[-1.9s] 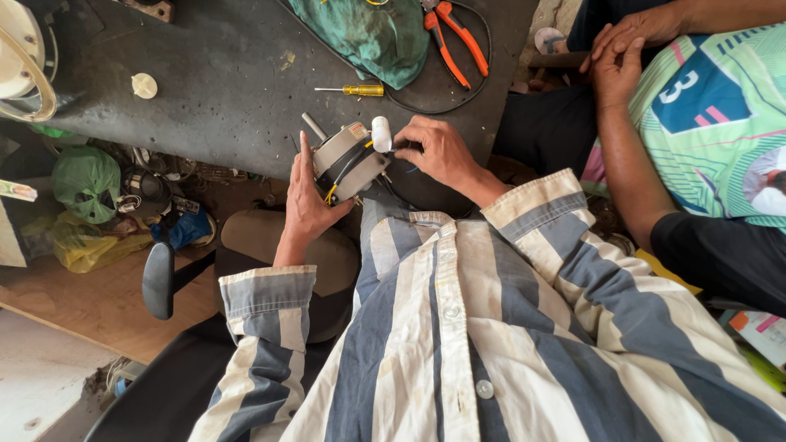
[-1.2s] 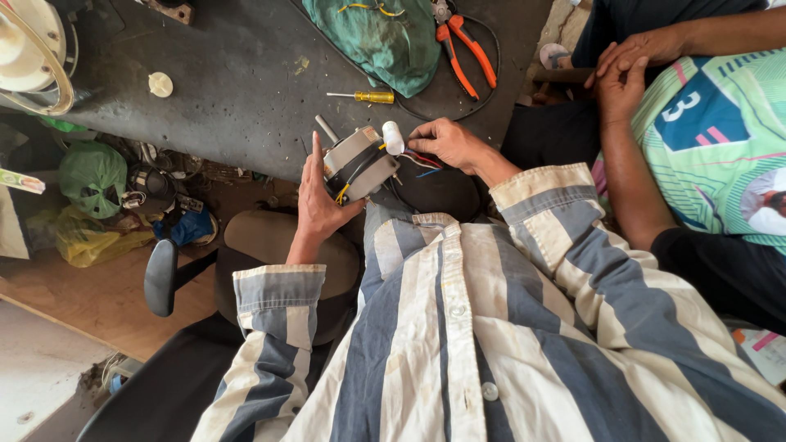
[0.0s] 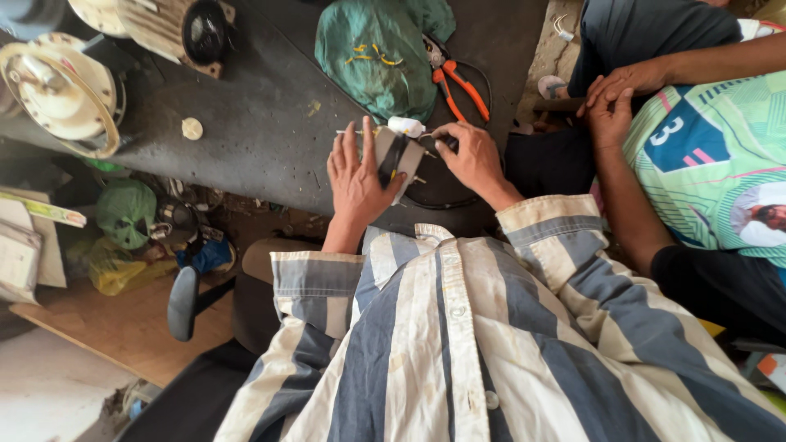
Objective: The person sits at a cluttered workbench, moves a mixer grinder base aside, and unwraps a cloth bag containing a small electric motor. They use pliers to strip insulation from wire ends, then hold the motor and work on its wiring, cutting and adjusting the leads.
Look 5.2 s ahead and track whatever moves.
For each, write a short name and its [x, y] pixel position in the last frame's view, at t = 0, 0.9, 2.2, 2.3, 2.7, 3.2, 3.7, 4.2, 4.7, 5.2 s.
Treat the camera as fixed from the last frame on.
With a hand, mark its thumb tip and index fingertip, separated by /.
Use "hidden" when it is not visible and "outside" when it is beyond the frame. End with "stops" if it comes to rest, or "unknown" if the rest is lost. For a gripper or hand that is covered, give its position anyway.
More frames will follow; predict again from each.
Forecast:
small metal electric motor with capacitor and wires: [393, 162] [384, 183] [378, 193] [377, 193] [378, 192] [379, 190] [380, 190] [382, 189] stops
left hand: [401, 174]/[363, 118] [404, 173]/[400, 106] [400, 163]/[404, 102] [401, 164]/[404, 101] [401, 162]/[398, 91] [402, 162]/[398, 90] [395, 161]/[401, 92] [398, 163]/[405, 92] [400, 163]/[400, 93] [399, 157]/[401, 90]
right hand: [439, 145]/[438, 135] [425, 153]/[440, 144] [410, 166]/[451, 138] [408, 164]/[450, 135] [404, 165]/[446, 124] [407, 162]/[446, 121] [405, 165]/[432, 120] [411, 166]/[435, 131] [455, 123]/[474, 99] [465, 117]/[479, 83]

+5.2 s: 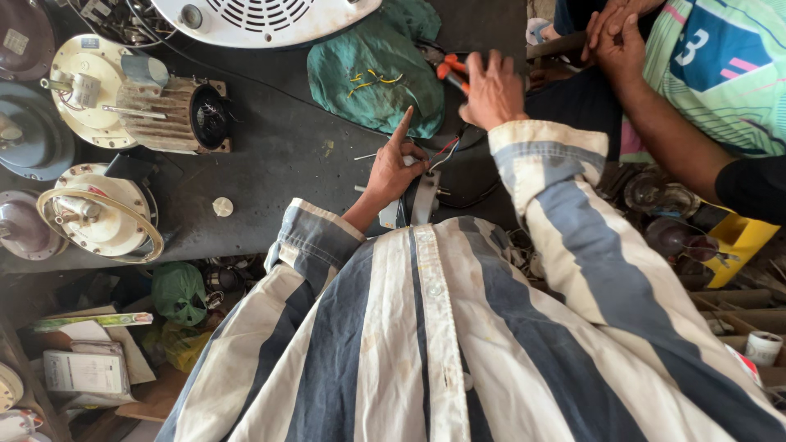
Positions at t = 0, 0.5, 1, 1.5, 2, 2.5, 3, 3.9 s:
orange-handled pliers: [458, 71] [485, 179] [474, 193] [480, 192] [476, 199] [473, 198] [471, 201] [460, 187]
right hand: [472, 105]/[476, 68] [501, 213]/[503, 201] [495, 226]/[491, 206] [501, 228]/[498, 206] [493, 228]/[489, 220] [487, 229]/[478, 221] [481, 231]/[473, 219] [484, 221]/[485, 211]

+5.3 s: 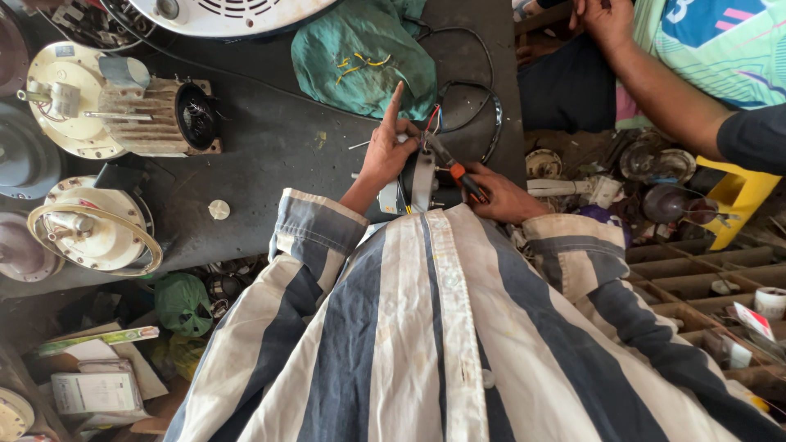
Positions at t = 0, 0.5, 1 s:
orange-handled pliers: [461, 174] [474, 169] [477, 155]
right hand: [474, 208]/[466, 195] [489, 198]/[480, 169] [502, 182]/[485, 152]

